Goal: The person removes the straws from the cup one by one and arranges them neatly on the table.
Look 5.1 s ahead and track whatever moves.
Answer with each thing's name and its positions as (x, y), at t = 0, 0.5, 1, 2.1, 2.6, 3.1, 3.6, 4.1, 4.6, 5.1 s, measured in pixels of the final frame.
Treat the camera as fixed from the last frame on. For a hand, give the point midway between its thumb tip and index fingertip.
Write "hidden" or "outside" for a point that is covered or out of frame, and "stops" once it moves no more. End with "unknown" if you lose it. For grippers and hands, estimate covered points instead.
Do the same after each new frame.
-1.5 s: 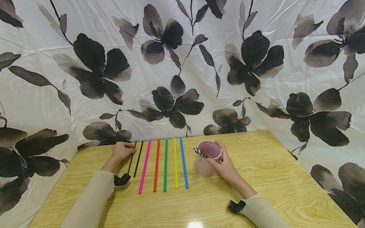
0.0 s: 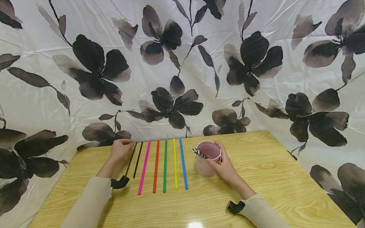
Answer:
black patterned straw: hidden hidden hidden (189, 145) (173, 131) (150, 138) (131, 145) (117, 154) (114, 162) (113, 164)
left hand: (131, 142) (157, 142) (186, 150) (173, 137) (158, 124) (138, 121) (124, 123) (114, 133) (115, 141) (116, 145)

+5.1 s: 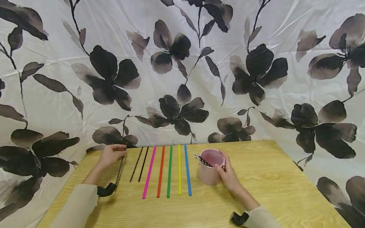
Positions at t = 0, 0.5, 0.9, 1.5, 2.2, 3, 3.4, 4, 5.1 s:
black patterned straw: (120, 167) (122, 166) (124, 165) (128, 164) stops
left hand: (123, 148) (124, 150) (126, 151) (130, 151) (132, 151) (132, 151) (132, 150) (147, 143) (193, 156)

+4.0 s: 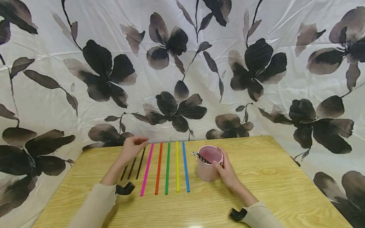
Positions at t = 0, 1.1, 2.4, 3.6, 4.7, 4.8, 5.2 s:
black patterned straw: hidden (206, 160) (189, 146) (135, 143) (111, 161) (111, 161) (114, 163)
left hand: (144, 141) (191, 153) (175, 136) (132, 127) (115, 142) (115, 144) (117, 148)

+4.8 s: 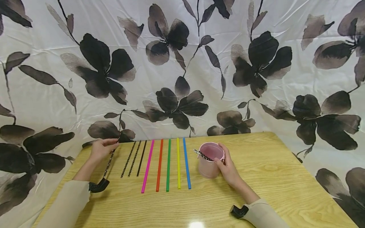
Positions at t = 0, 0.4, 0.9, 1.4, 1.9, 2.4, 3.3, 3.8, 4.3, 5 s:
black patterned straw: (111, 159) (114, 161) (116, 162) (117, 162) (119, 161) stops
left hand: (115, 141) (117, 146) (119, 147) (120, 147) (122, 147) (123, 147) (124, 146) (122, 142) (141, 140) (187, 155)

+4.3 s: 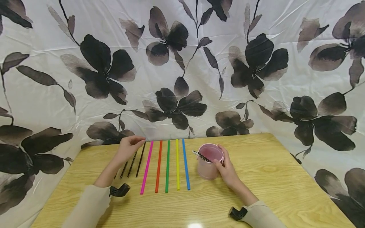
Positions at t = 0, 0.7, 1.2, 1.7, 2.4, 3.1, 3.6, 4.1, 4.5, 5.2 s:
black patterned straw: hidden hidden (207, 160) (205, 158) (161, 139) (116, 148) (112, 154) (109, 156) (108, 161) (113, 163)
left hand: (140, 140) (187, 155) (199, 157) (194, 156) (149, 127) (119, 130) (114, 136) (111, 139) (111, 143) (114, 148)

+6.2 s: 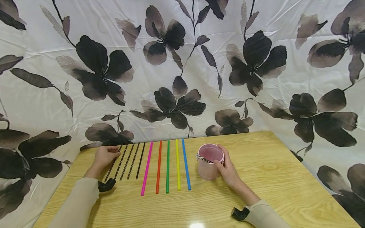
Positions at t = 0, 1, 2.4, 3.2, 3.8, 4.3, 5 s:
black patterned straw: hidden hidden hidden (207, 161) (201, 159) (157, 165) (119, 203)
left hand: (115, 149) (116, 145) (181, 162) (196, 158) (183, 151) (145, 147) (121, 173)

